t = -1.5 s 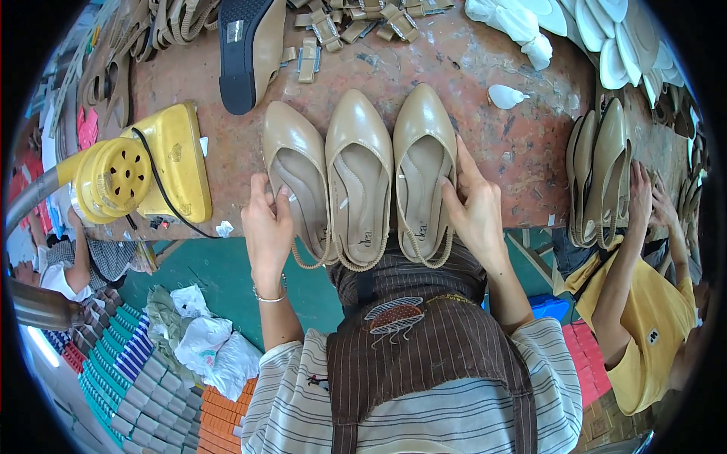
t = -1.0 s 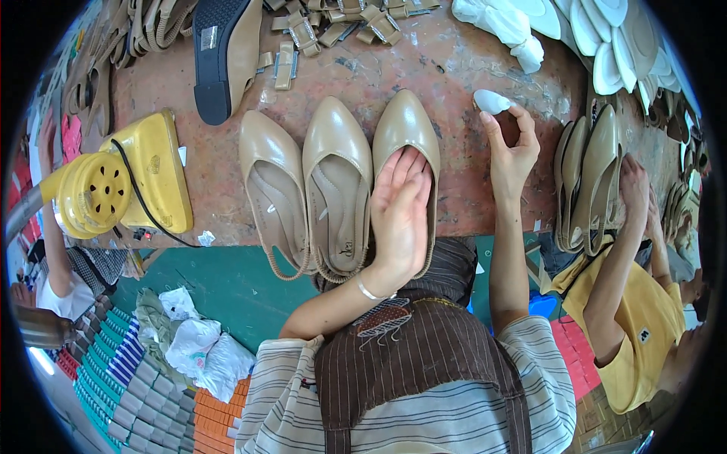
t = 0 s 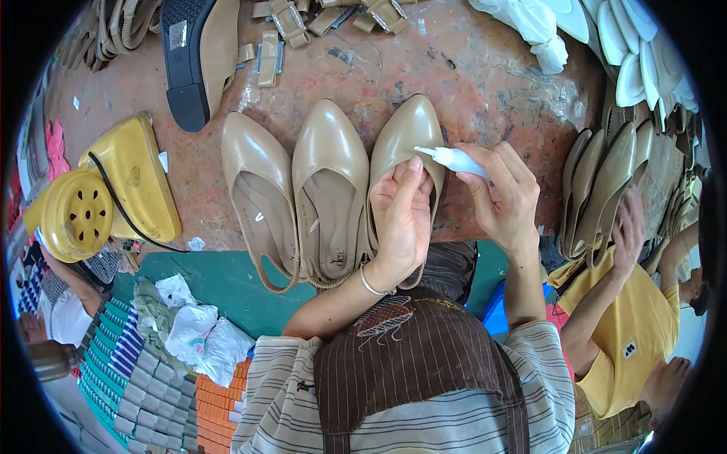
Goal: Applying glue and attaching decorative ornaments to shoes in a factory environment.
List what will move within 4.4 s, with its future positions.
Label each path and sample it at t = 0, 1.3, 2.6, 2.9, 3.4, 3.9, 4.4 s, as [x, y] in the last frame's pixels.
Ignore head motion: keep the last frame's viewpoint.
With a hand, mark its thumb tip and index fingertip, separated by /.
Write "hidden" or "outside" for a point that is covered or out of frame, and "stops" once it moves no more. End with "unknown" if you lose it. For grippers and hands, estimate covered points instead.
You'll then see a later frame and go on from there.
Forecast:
beige slingback shoe: [407, 182] [407, 182] [409, 183] [411, 182] [409, 182] [421, 191] [42, 213]
small white glue bottle: [457, 160] [450, 158] [521, 96] stops
beige bow ornament with buckle: [386, 15] [386, 15] [382, 12] [428, 121] [410, 141] [420, 168] hidden
left hand: [413, 162]/[417, 154] [417, 159]/[419, 163] [397, 163]/[407, 172] [393, 161]/[410, 165] [392, 162]/[418, 148] [429, 169]/[440, 157] unknown
right hand: [462, 172]/[463, 149] [461, 172]/[463, 156] [391, 30]/[410, 11] [442, 141]/[452, 105] [431, 161]/[435, 129] [481, 167]/[481, 137] [360, 209]/[383, 152]

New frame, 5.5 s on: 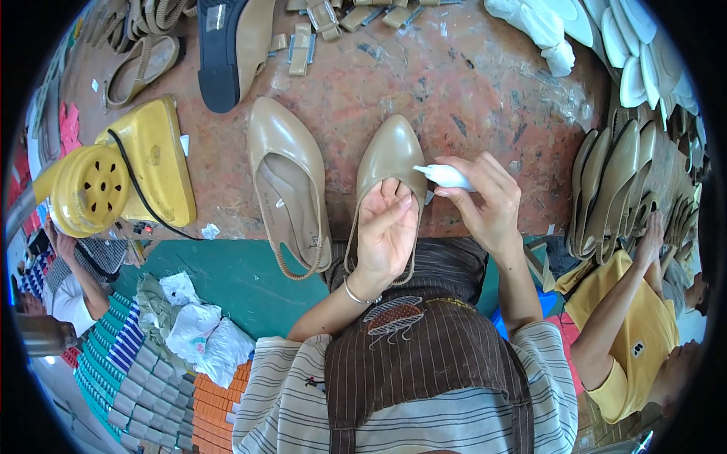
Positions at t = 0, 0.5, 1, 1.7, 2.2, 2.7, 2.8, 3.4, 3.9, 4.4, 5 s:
small white glue bottle: [446, 176] [430, 177] [429, 175] [430, 177] [506, 116] [489, 113] [486, 112] [465, 110] stops
beige bow ornament with buckle: hidden hidden hidden hidden hidden hidden hidden hidden [477, 158] [389, 164] [380, 171]
left hand: [406, 203]/[393, 189] [412, 195]/[399, 190] [413, 194]/[405, 180] [411, 194]/[402, 185] [409, 191]/[402, 182] [402, 190]/[395, 186] [401, 189]/[393, 187] [393, 195]/[390, 176] [385, 196]/[384, 191] [378, 190]/[390, 163] [380, 168]/[394, 153]
right hand: [437, 189]/[446, 159] [431, 189]/[439, 171] [429, 187]/[442, 175] [430, 187]/[447, 183] [495, 121]/[499, 103] [431, 67]/[429, 55] [433, 37]/[429, 28] [496, 83]/[488, 60] [487, 176]/[494, 152] [414, 181]/[406, 151] [419, 183]/[408, 157]

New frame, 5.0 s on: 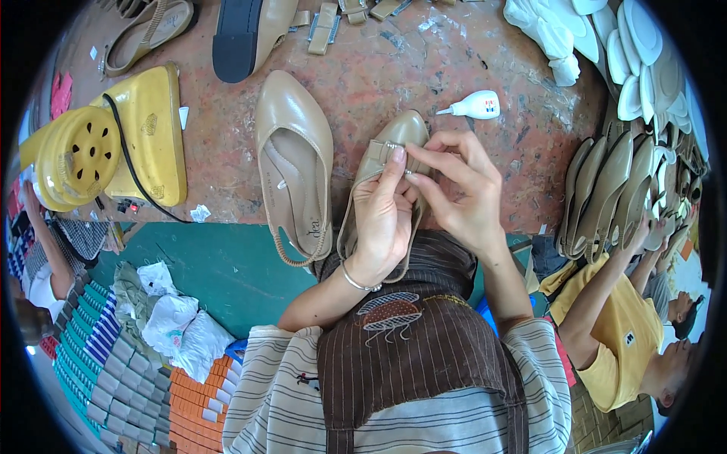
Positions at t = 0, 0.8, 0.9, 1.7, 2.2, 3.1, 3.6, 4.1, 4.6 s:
beige slingback shoe: [384, 193] [90, 75] [90, 75] [90, 75] [90, 75] [90, 75] [90, 75] hidden hidden
beige slingback shoe: [250, 24] [250, 24] [250, 24] [414, 197] [417, 185] [416, 181] [417, 181] [394, 189] [396, 188]
small white glue bottle: [475, 106] [498, 120] [498, 120] [499, 169] [468, 169] [458, 159] [529, 119] [526, 107] [526, 107]
beige bow ornament with buckle: hidden hidden hidden hidden hidden hidden hidden outside [426, 32]
left hand: [390, 155]/[403, 142] outside outside [411, 227]/[382, 185] [432, 179]/[430, 152] [427, 173]/[431, 168] [430, 168]/[423, 172] [401, 172]/[394, 180] [403, 170]/[399, 178]
right hand: [428, 173]/[422, 145] [488, 124]/[491, 104] [488, 125]/[492, 106] [488, 176]/[495, 152] [466, 178]/[474, 156] [463, 169]/[466, 151] [516, 123]/[527, 107] [529, 149]/[564, 141] [432, 45]/[437, 31]

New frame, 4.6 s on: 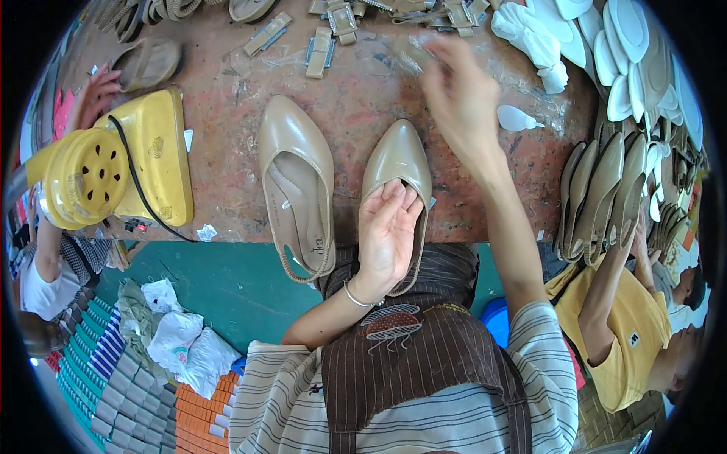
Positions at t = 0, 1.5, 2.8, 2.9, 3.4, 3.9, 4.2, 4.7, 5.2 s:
beige slingback shoe: [296, 187] [296, 187] [296, 187] [296, 187] [386, 169] [383, 212] stops
beige slingback shoe: [395, 204] [395, 203] [243, 158] stops
small white glue bottle: [516, 118] [516, 118] [516, 118] [517, 119] [498, 152] [433, 194] [428, 192] stops
beige bow ornament with buckle: [418, 52] [399, 164] [235, 111] stops
left hand: [401, 187]/[398, 195] [390, 183]/[403, 161] [224, 175]/[219, 149] [330, 221]/[316, 161] [408, 147]/[394, 142] [403, 203]/[398, 188] [402, 205]/[398, 197] [402, 210]/[401, 194] [403, 210]/[402, 191]
right hand: [424, 65]/[429, 50] [420, 178]/[418, 153] [506, 154]/[534, 144] [506, 131]/[533, 122] [479, 157]/[487, 145] [433, 202]/[439, 182] [430, 202]/[435, 184] stops

